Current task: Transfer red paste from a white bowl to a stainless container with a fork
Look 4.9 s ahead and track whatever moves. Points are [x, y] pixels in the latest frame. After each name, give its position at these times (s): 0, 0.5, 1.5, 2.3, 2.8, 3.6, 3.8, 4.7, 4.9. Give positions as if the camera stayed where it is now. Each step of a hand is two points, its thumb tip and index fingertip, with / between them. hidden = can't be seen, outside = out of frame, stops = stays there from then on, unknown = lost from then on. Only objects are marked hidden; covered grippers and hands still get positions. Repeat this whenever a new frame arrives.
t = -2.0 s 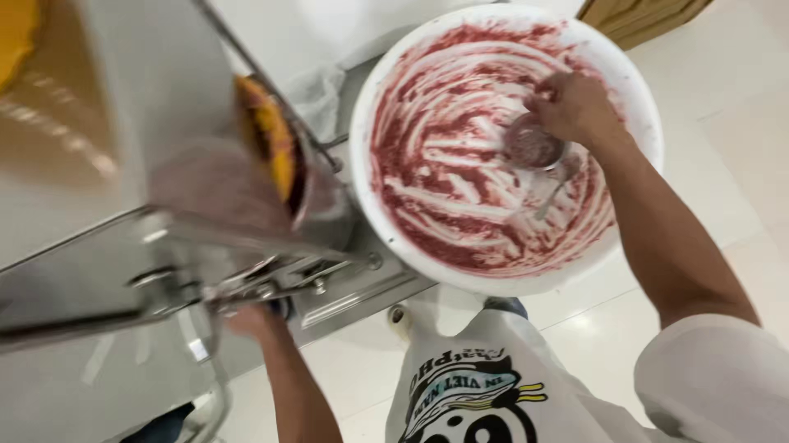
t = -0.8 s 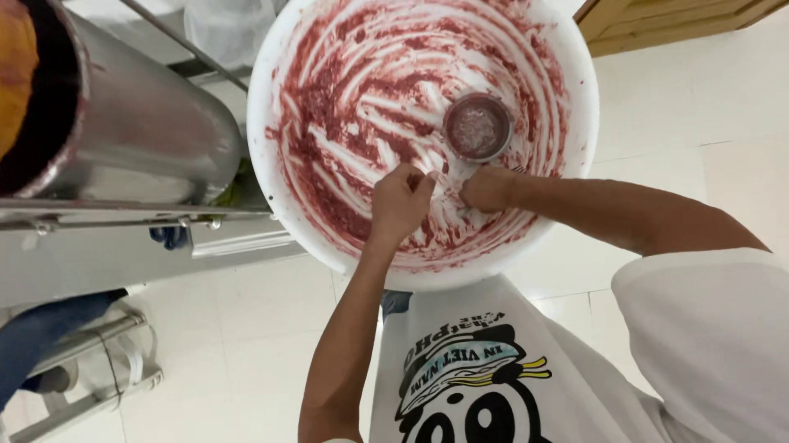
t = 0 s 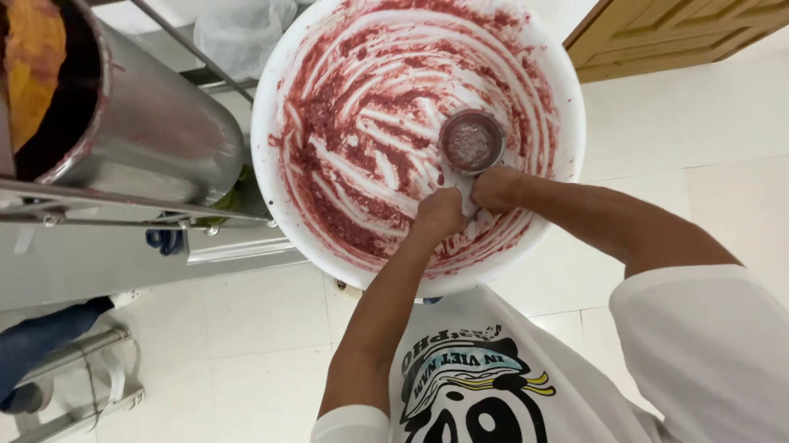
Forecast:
metal fork: hidden hidden hidden [383, 172] [341, 38] [313, 138] [307, 161] [97, 58] [190, 34]
left hand: [462, 217]/[455, 212] [483, 206]/[476, 211] [504, 193]/[500, 181] [352, 172]/[350, 167] [311, 277]/[315, 258] [306, 260]/[307, 246] [307, 257]/[310, 244] [302, 249]/[312, 246] [302, 250]/[311, 244]
right hand: [490, 200]/[494, 199] [518, 148]/[531, 144] [591, 177]/[593, 178] [412, 190]/[402, 180] [353, 31]/[376, 25] [321, 173]/[323, 172] [329, 149]/[323, 146] [184, 41]/[132, 24] [263, 17]/[239, 25]

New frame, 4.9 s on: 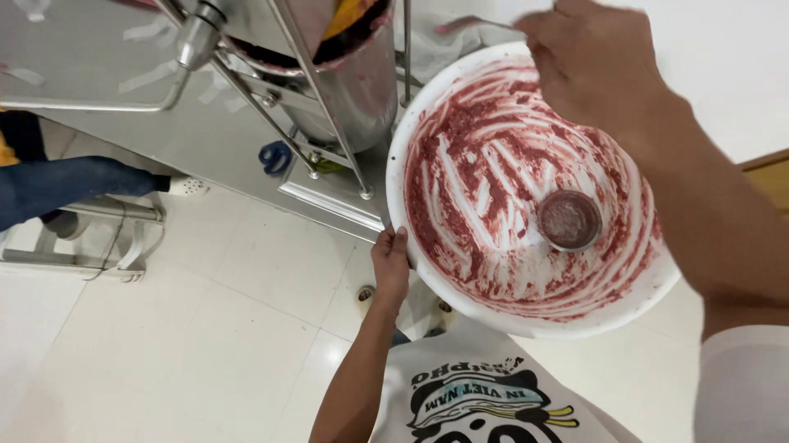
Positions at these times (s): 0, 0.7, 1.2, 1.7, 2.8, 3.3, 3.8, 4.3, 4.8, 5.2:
metal fork: [486, 22] [481, 121] [468, 139] [532, 118] [642, 167] [540, 84] [491, 51] [440, 17] [555, 128] [487, 134]
small steel bowl: [570, 220] [570, 220] [570, 220] [570, 220] [572, 216] [474, 143] [417, 97] [411, 105] [423, 173] [411, 176]
left hand: [400, 229]/[406, 228] [404, 226]/[409, 223] [398, 226]/[404, 230] [374, 198]/[375, 194] [558, 230]/[553, 234] [445, 165]/[432, 182] [397, 120]/[379, 146] [391, 127]/[376, 146] [405, 198]/[401, 213] [399, 209]/[402, 222]
right hand: [539, 37]/[512, 34] [494, 134]/[492, 131] [480, 146]/[470, 144] [559, 116]/[543, 116] [670, 176]/[656, 172] [584, 82]/[562, 80] outside [463, 14]/[487, 33] [555, 152]/[562, 148] [494, 171]/[494, 160]

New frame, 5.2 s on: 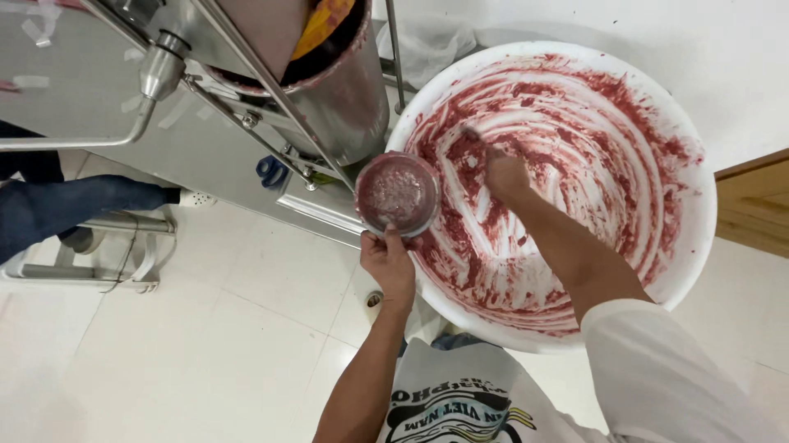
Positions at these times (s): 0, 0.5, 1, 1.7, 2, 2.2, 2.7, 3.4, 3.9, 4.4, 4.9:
metal fork: [482, 143] [441, 211] [494, 150] [365, 22] [409, 65] [537, 97] [488, 202] [535, 135] [541, 155] [517, 214] [469, 227]
small steel bowl: [397, 194] [384, 198] [386, 175] [372, 124] [389, 126] [407, 157] [412, 186] [390, 177] [378, 187] [361, 194] [347, 204]
left hand: [388, 226]/[390, 240] [382, 223]/[384, 236] [395, 196]/[392, 205] [371, 142]/[357, 159] [375, 148]/[360, 156] [382, 174]/[378, 188] [391, 217]/[388, 229] [375, 211]/[371, 223] [364, 222]/[360, 235] [355, 225]/[349, 239] [345, 226]/[340, 239]
right hand: [490, 179]/[491, 169] [449, 220]/[443, 214] [532, 150]/[514, 140] [400, 46]/[398, 37] [439, 63]/[440, 70] [572, 144]/[552, 120] [520, 220]/[528, 215] [535, 162]/[540, 158] [537, 184]/[542, 176] [511, 240]/[520, 225] [468, 240]/[463, 232]

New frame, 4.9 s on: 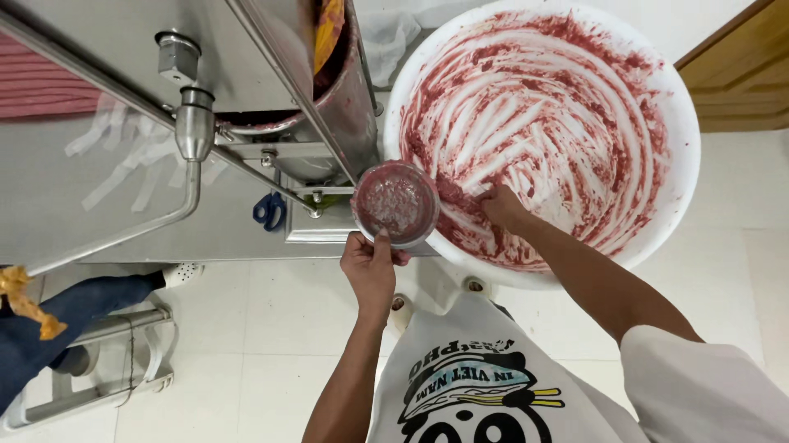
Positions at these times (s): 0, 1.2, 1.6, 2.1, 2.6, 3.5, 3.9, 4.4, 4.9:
metal fork: [478, 198] [445, 38] outside [500, 13] [528, 92] [495, 154] [532, 160] [503, 232] [515, 232]
small steel bowl: [396, 204] [423, 113] [407, 91] [412, 102] [434, 195] [423, 181] [419, 180] [415, 184] [418, 178]
left hand: [383, 232]/[383, 247] [404, 148]/[405, 167] [388, 125]/[385, 145] [395, 140]/[388, 161] [428, 229]/[433, 241] [408, 208]/[409, 220] [401, 207]/[400, 220] [398, 211]/[396, 224] [405, 204]/[404, 216]
right hand: [482, 210]/[473, 205] [510, 10]/[508, 42] [395, 8]/outside [567, 12]/[533, 7] [533, 116]/[536, 110] [524, 175]/[517, 163] [558, 181]/[544, 167] [511, 244]/[502, 241] [541, 234]/[528, 232]

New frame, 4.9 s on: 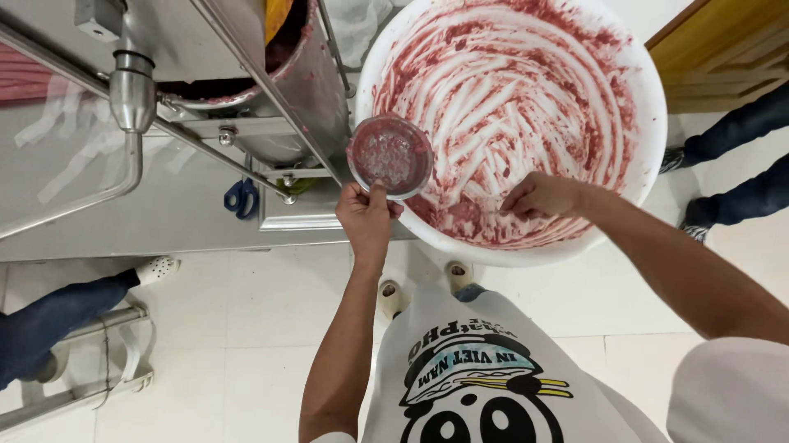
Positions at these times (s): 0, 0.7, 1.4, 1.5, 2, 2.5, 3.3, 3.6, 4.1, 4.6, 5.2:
metal fork: [491, 210] outside outside [463, 2] [425, 72] [406, 108] [452, 179] [502, 115] outside [319, 6] [488, 71]
small steel bowl: [390, 156] [397, 66] [381, 110] [380, 125] [376, 158] [369, 137] [375, 133] [403, 137] [378, 68] [369, 83] [381, 137]
left hand: [377, 183]/[377, 196] [379, 105]/[371, 128] [370, 145]/[372, 159] [373, 161]/[373, 171] [381, 196]/[388, 210] [371, 167]/[377, 180] [369, 163]/[371, 177] [391, 165]/[391, 174] [360, 101]/[354, 131] [358, 115]/[355, 136] [374, 175]/[378, 187]
right hand: [516, 211]/[503, 211] outside outside [513, 5]/outside [409, 114]/[408, 112] [427, 116]/[422, 109] [478, 165]/[463, 170] [540, 102]/[514, 108] outside [362, 4]/outside [512, 83]/[514, 80]

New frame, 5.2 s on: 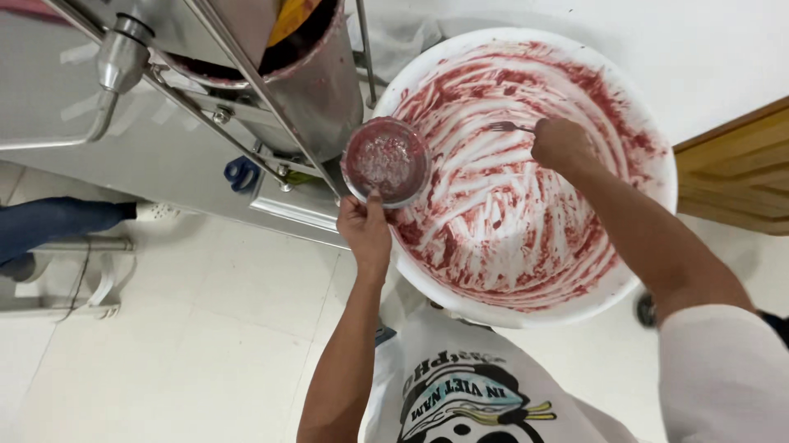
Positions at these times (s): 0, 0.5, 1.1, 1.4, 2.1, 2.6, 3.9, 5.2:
metal fork: [518, 127] [445, 186] hidden hidden [464, 188] [425, 240] [342, 11] [550, 134]
small steel bowl: [386, 161] [388, 147] [377, 148] [379, 149] [380, 154] [384, 155] [371, 95] [393, 176]
left hand: [369, 196]/[369, 208] [373, 178]/[371, 193] [368, 178]/[370, 190] [370, 178]/[372, 189] [369, 187]/[370, 200] [372, 185]/[369, 201] [350, 127]/[336, 144] [378, 208]/[378, 223]
right hand: [537, 145]/[541, 143] [455, 200]/[444, 189] [465, 177]/[457, 170] [461, 184]/[457, 171] [480, 223]/[484, 209] [432, 247]/[433, 254] [375, 33]/[382, 16] [571, 144]/[576, 144]

